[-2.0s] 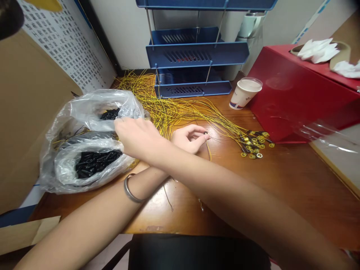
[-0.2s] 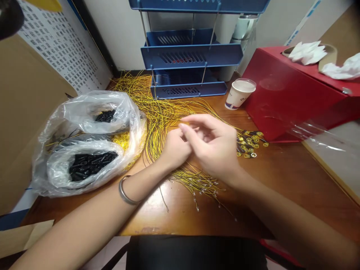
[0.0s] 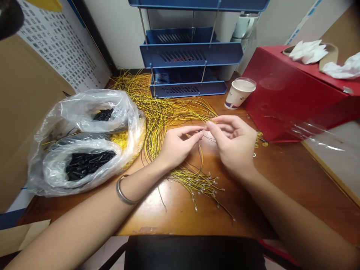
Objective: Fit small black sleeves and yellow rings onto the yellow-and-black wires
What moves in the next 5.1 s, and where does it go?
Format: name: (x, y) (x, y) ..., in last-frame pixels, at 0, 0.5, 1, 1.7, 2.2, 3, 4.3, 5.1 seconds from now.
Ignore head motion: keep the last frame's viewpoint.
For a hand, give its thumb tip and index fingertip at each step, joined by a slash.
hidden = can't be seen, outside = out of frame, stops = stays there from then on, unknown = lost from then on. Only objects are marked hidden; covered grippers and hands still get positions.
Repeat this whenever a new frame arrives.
left hand: (205, 134)/(206, 129) (200, 131)/(204, 126) (200, 131)/(200, 126) (202, 131)/(203, 126) (199, 131)/(203, 123) (198, 130)/(201, 123) (202, 132)/(202, 125) (203, 130)/(204, 125)
right hand: (207, 124)/(212, 121) (203, 128)/(204, 126) (202, 130)/(202, 125) stops

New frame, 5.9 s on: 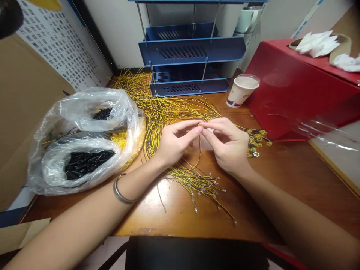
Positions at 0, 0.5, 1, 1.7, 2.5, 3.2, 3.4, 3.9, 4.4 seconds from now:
left hand: (203, 130)/(205, 123) (205, 129)/(206, 125) (206, 132)/(205, 126) (207, 132)/(208, 127) (204, 129)/(208, 124) (206, 131)/(214, 121) (207, 130)/(213, 121) (204, 133)/(211, 124) (204, 133)/(211, 124)
right hand: (202, 131)/(198, 126) (206, 131)/(203, 121) (207, 130)/(203, 123) (209, 133)/(210, 119) (200, 134)/(196, 137) (201, 132)/(195, 140) (201, 133)/(193, 137) (201, 135)/(198, 143) (201, 135)/(198, 142)

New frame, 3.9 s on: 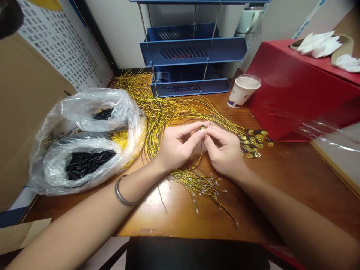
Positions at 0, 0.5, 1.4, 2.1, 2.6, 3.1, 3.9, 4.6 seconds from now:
small yellow ring: (202, 128) (203, 129) (203, 130) (202, 130) (208, 123) (205, 126) (203, 127) (200, 126)
left hand: (206, 134)/(212, 125) (206, 134)/(213, 125) (207, 135)/(213, 126) (208, 132)/(217, 127) (198, 128)/(206, 116) (204, 131)/(208, 121) (204, 132)/(204, 124) (201, 131)/(200, 125)

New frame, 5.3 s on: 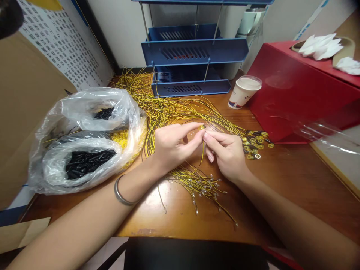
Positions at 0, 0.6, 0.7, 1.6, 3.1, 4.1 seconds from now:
left hand: (205, 133)/(202, 127) (205, 132)/(202, 128) (205, 132)/(202, 128) (201, 132)/(206, 123) (198, 135)/(207, 124) (199, 136)/(206, 126)

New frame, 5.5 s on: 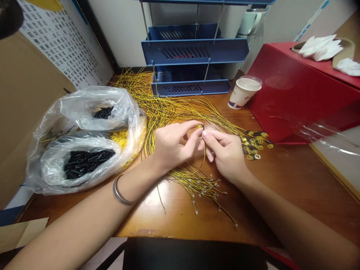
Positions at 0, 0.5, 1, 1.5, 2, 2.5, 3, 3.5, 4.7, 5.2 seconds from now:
left hand: (201, 132)/(201, 126) (204, 133)/(203, 126) (206, 136)/(208, 129) (207, 137)/(210, 131) (207, 137)/(209, 132) (205, 137)/(209, 134) (205, 137)/(209, 132) (204, 134)/(205, 123) (204, 138)/(204, 125) (204, 138)/(204, 125)
right hand: (201, 132)/(200, 149) (206, 130)/(203, 143) (210, 127)/(209, 146) (210, 129)/(209, 147) (209, 130)/(209, 148) (209, 129)/(209, 149) (209, 128)/(208, 149) (204, 129)/(202, 135) (205, 129)/(201, 139) (205, 129)/(201, 140)

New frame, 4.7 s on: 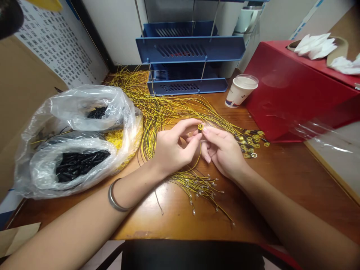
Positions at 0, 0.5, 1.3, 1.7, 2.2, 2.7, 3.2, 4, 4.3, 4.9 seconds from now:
yellow-and-black wire with black sleeve: (200, 151) (200, 151) (200, 155) (200, 157) (200, 155) (200, 155) (201, 156) (208, 126) (207, 124) (205, 98)
small yellow ring: (200, 127) (201, 127) (204, 130) (201, 135) (201, 137) (199, 136) (201, 136) (238, 121) (237, 120) (280, 121)
left hand: (201, 138)/(200, 124) (201, 138)/(201, 124) (204, 137)/(204, 125) (208, 140)/(210, 124) (209, 142)/(213, 130) (209, 141)/(212, 130) (209, 140)/(211, 131) (204, 139)/(201, 122) (195, 127)/(188, 103) (135, 65)/(127, 60)
right hand: (201, 128)/(198, 139) (201, 128)/(198, 140) (197, 138)/(197, 134) (196, 137)/(195, 136) (195, 140)/(192, 137) (195, 138)/(201, 152) (198, 138)/(198, 151) (223, 117)/(224, 119) (223, 115)/(224, 117) (261, 120)/(261, 122)

